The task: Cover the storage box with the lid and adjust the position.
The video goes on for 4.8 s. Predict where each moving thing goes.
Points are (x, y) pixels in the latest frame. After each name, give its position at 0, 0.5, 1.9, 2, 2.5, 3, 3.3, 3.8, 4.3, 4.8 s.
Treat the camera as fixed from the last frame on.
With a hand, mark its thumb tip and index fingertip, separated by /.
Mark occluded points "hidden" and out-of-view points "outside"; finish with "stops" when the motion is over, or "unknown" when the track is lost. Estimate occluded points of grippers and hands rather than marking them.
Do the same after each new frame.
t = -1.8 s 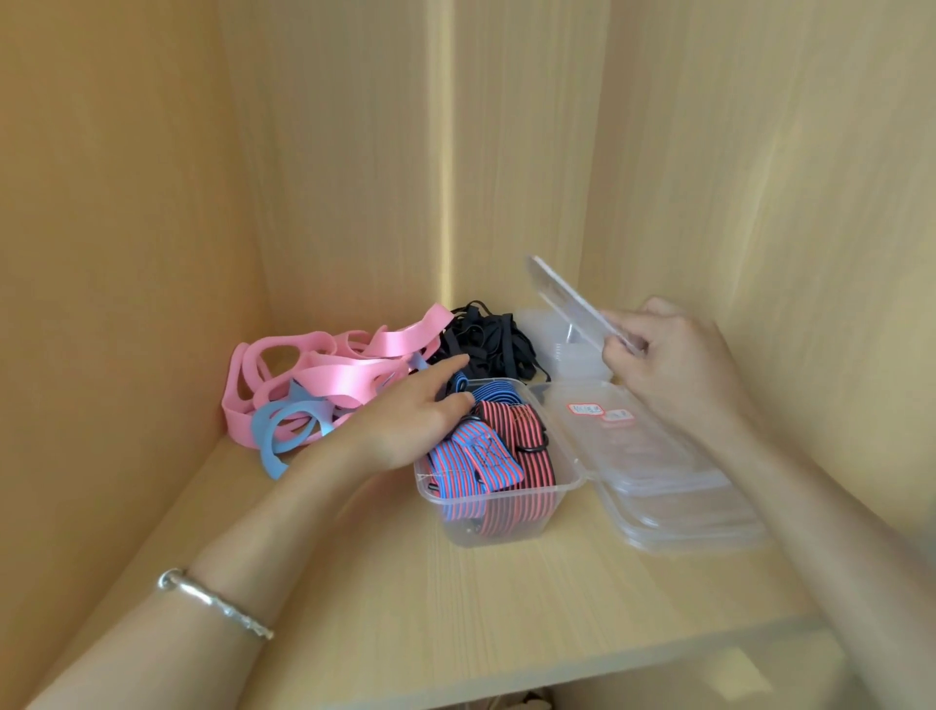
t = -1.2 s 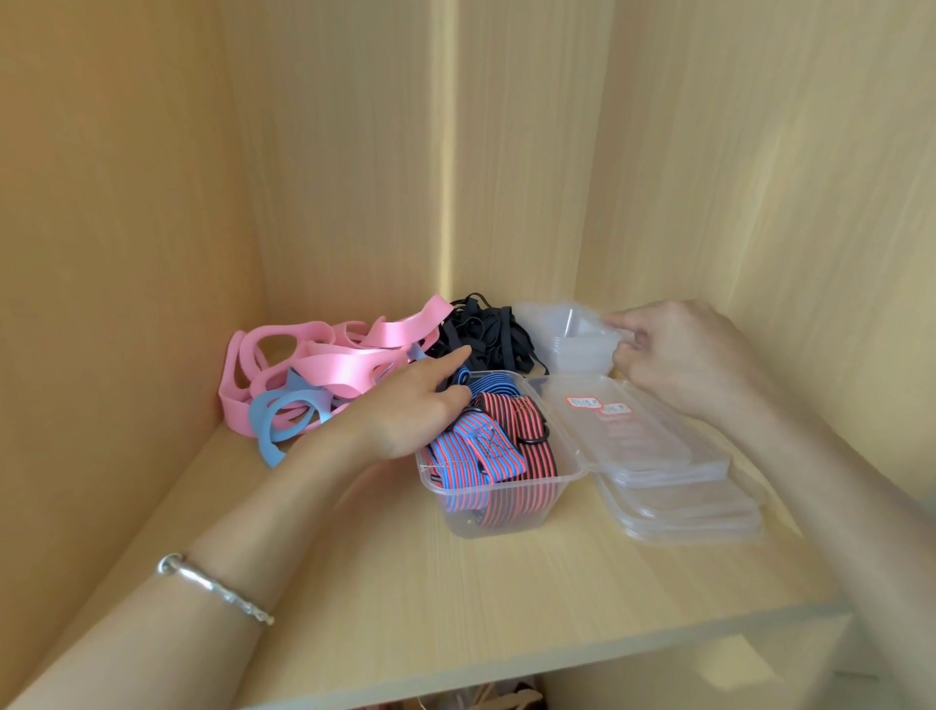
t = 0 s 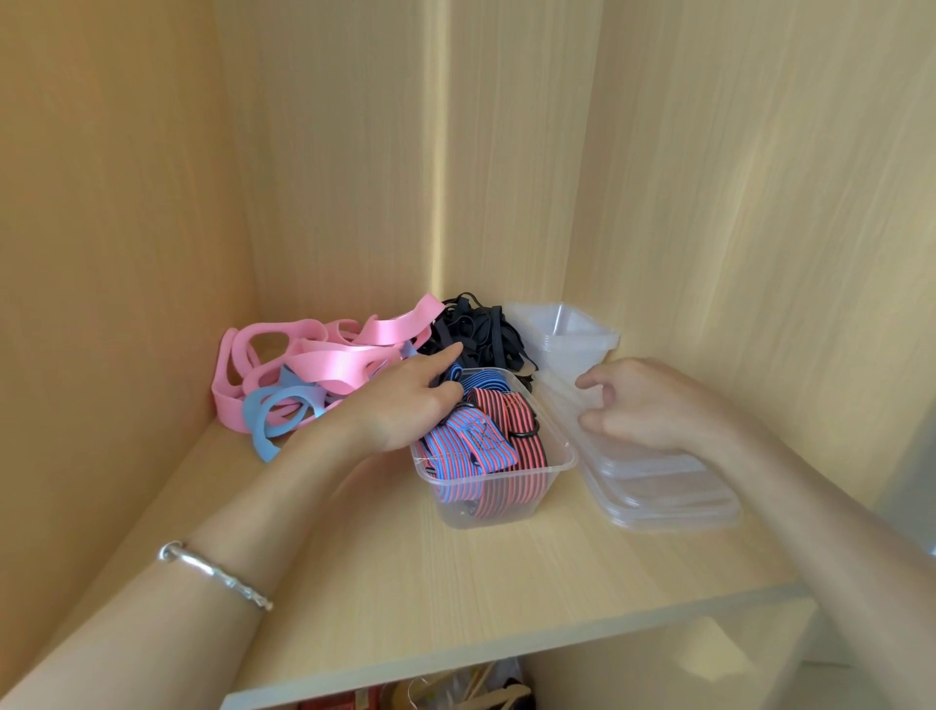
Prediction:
clear plastic lid: (611, 413) (621, 421) (609, 416) (611, 417) (616, 344) (614, 363) (607, 407) (612, 427) (619, 422) (603, 414)
clear plastic lid with red-bordered label: (643, 463) (643, 463) (640, 471) (640, 472) (645, 449) (652, 460) (653, 480) (635, 466) (637, 463) (622, 472)
left hand: (457, 380)/(464, 338) (459, 380)/(464, 338) (608, 444)/(579, 427) (610, 443)/(587, 425) (615, 450)/(573, 416) (633, 479)/(589, 469) (608, 456)/(594, 453) (582, 465)/(579, 468) (600, 452)/(585, 442) (600, 454)/(583, 443)
right hand: (579, 412)/(571, 373) (606, 371)/(576, 369) (621, 453)/(583, 370) (611, 464)/(576, 376) (658, 360)/(613, 305) (663, 379)/(610, 329) (646, 444)/(589, 378) (623, 471)/(573, 383) (643, 444)/(595, 372) (630, 467)/(588, 390)

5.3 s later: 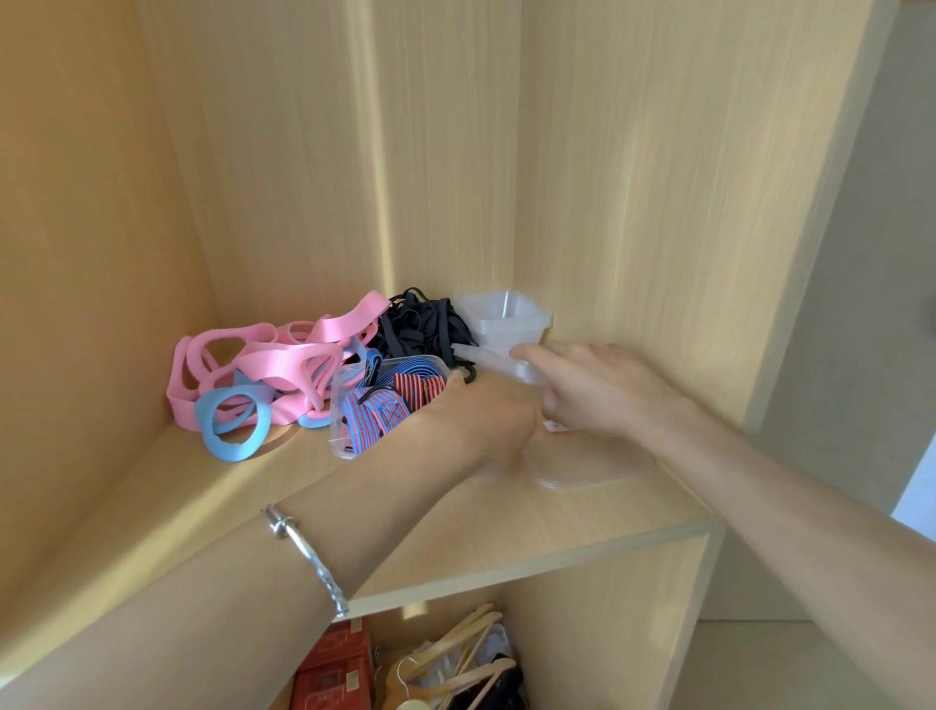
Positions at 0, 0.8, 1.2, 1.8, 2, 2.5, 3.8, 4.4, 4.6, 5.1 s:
clear plastic lid: (505, 366) (531, 414) (562, 442) (532, 410) stops
clear plastic lid with red-bordered label: (546, 444) (595, 531) (535, 483) (375, 313) (363, 320) (365, 378) (426, 390) (413, 396) (423, 396) (420, 393)
left hand: (502, 435)/(516, 435) (553, 551)/(550, 539) (523, 292)/(573, 289) (362, 327)/(370, 338) (334, 324)/(342, 384) (401, 368)/(381, 337) (453, 378)/(418, 343) (442, 384)/(412, 344) (452, 383)/(419, 342) (452, 380)/(415, 340)
right hand: (550, 382)/(512, 349) (559, 470)/(509, 433) (569, 439)/(583, 468) (447, 282)/(432, 313) (421, 322)/(416, 335) (418, 359)/(412, 359) (457, 356)/(434, 340) (452, 358)/(429, 349) (456, 360)/(431, 350) (457, 352)/(432, 333)

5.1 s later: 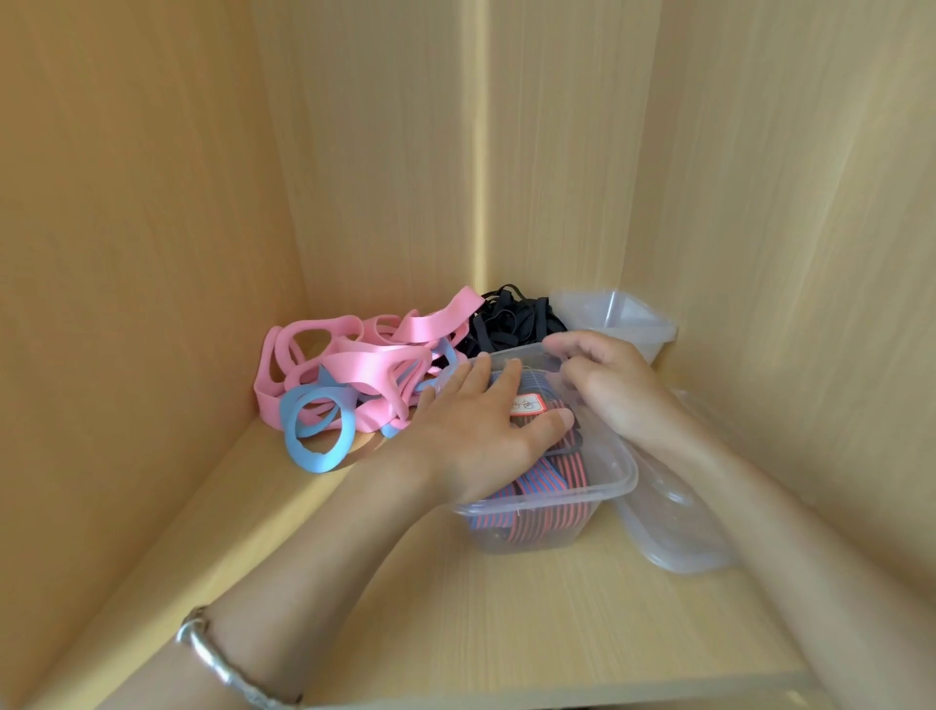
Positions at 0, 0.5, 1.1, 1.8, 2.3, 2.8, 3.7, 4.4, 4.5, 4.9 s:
clear plastic storage box with striped straps: (532, 477) (532, 477) (532, 477) (532, 477) (532, 477) (521, 461) (515, 462) stops
clear plastic lid with red-bordered label: (532, 427) (586, 375) (692, 443) (681, 483) stops
rolled blue and pink striped strap: (518, 486) (518, 486) (518, 486) (498, 463) (494, 461) (486, 453) stops
left hand: (566, 409)/(518, 352) (442, 341)/(470, 335) (497, 383)/(501, 376) (499, 409)/(517, 390) (503, 399)/(505, 380) (492, 393)/(494, 378) (499, 396)/(486, 385) (481, 418)/(475, 432) (468, 423)/(489, 439) (429, 419)/(500, 421)
right hand: (567, 369)/(536, 343) (608, 335)/(600, 303) (664, 369)/(634, 358) (492, 426)/(496, 408) (544, 496)/(483, 411) (517, 489)/(475, 404) (504, 499)/(480, 432) (516, 493)/(493, 423) (516, 491)/(493, 424) (506, 502)/(491, 421)

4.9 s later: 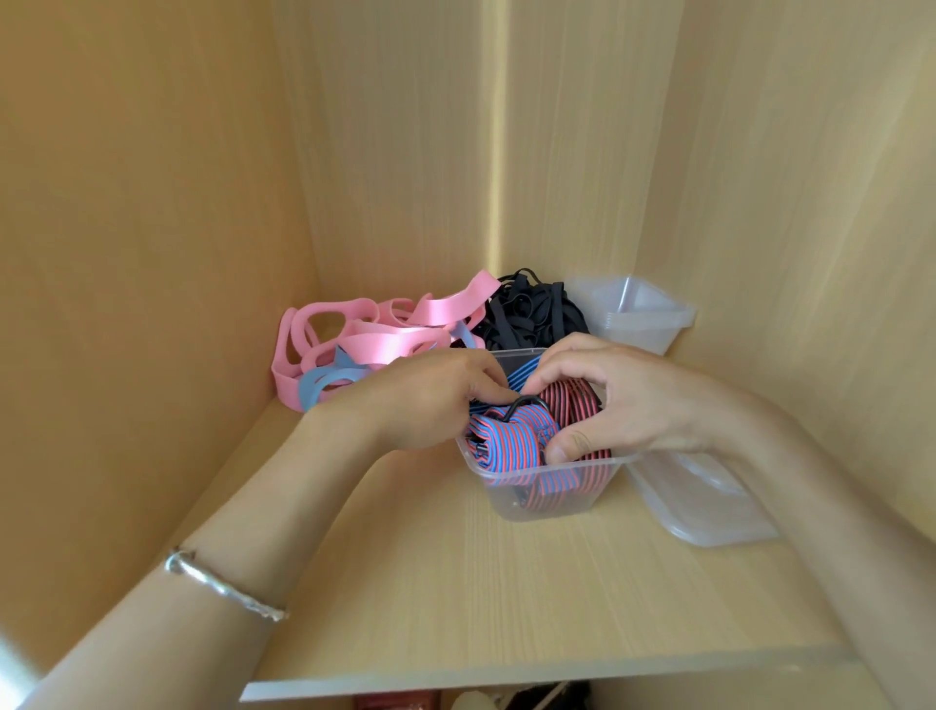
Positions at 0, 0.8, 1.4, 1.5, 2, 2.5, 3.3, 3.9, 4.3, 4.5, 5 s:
clear plastic lid with red-bordered label: (715, 461) (713, 430) (611, 303) (547, 303) (547, 402) (547, 403) (550, 400) (549, 401) (548, 394) (546, 397) (545, 401)
left hand: (452, 400)/(521, 403) (529, 385)/(537, 335) (432, 310)/(434, 287) (437, 312)/(463, 302) (457, 363)/(476, 361) (462, 358)/(483, 362) (502, 369)/(496, 383) (480, 386)/(483, 378) (493, 359)/(488, 376) (513, 363)/(491, 342) (519, 371)/(500, 353)
right hand: (535, 480)/(518, 401) (609, 456)/(632, 394) (632, 316)/(658, 338) (559, 323)/(589, 333) (513, 353)/(506, 372) (535, 348)/(519, 337) (551, 342)/(517, 342) (549, 337)/(526, 338) (563, 338)/(528, 333) stops

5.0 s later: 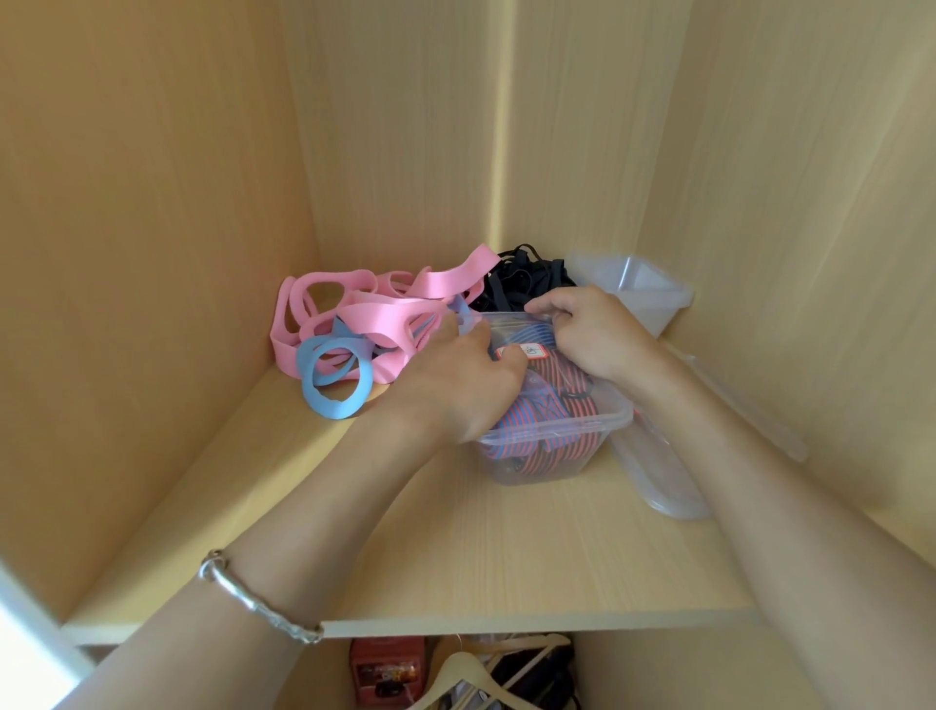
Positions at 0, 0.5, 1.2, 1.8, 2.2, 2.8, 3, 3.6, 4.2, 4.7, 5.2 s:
clear plastic lid with red-bordered label: (538, 375) (538, 378) (487, 350) (452, 331) (435, 313) (436, 317) (433, 315) (450, 330) (468, 341) (471, 342) (471, 364)
left hand: (513, 343)/(495, 326) (462, 363)/(462, 342) (440, 313)/(464, 310) (408, 308)/(434, 278) (414, 314)/(432, 285) (416, 314)/(432, 285) (416, 314)/(433, 289) (420, 304)/(438, 284) (424, 299)/(440, 280) (421, 306)/(449, 285) (423, 312)/(460, 288)
right hand: (565, 315)/(525, 305) (564, 315)/(523, 306) (557, 287)/(540, 264) (500, 391)/(492, 366) (503, 403)/(503, 385) (507, 376)/(501, 378) (552, 395)/(505, 365) (554, 424)/(511, 384) (531, 437)/(496, 385) (516, 437)/(496, 377) (568, 394)/(497, 369)

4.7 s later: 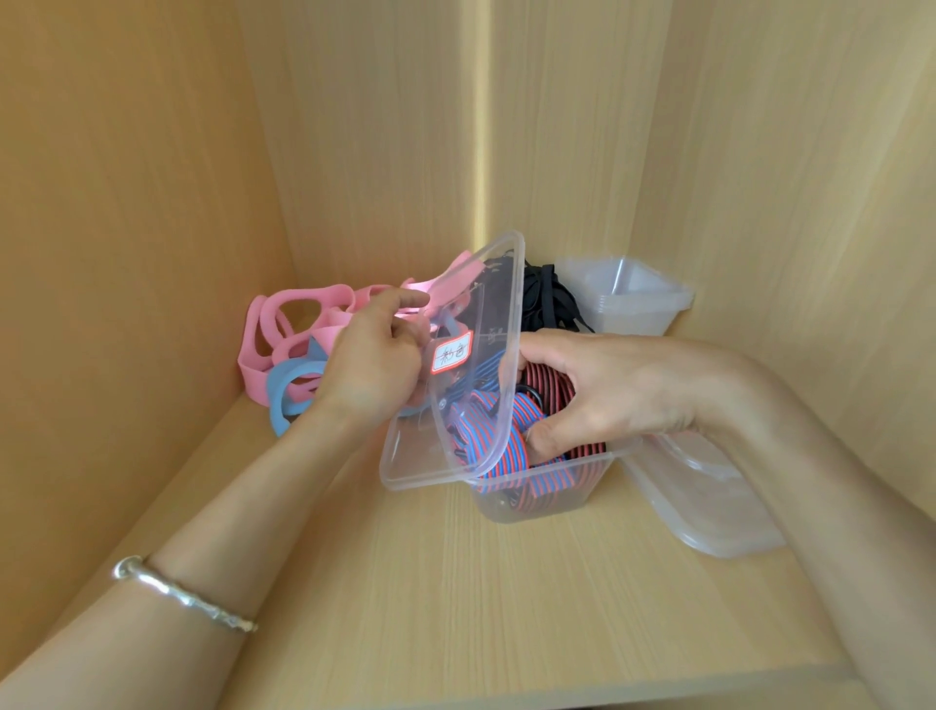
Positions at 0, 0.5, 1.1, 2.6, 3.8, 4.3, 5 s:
clear plastic storage box with striped straps: (534, 439) (538, 437) (538, 437) (526, 428) (530, 413) (532, 391) (540, 391)
clear plastic lid with red-bordered label: (455, 362) (455, 386) (457, 381) (408, 374) (270, 417) stops
rolled blue and pink striped strap: (500, 436) (504, 433) (508, 433) (509, 435) (531, 416) (561, 385) (569, 372)
left hand: (400, 322)/(430, 297) (403, 328)/(442, 300) (402, 340)/(442, 310) (358, 303)/(393, 311) (506, 409)/(504, 359) (535, 407)/(481, 356) (552, 393)/(533, 322)
right hand: (511, 470)/(486, 397) (566, 414)/(486, 390) (559, 408)/(495, 377) (469, 396)/(477, 365) (507, 381)/(495, 372) (531, 352)/(514, 339) (520, 327)/(510, 314)

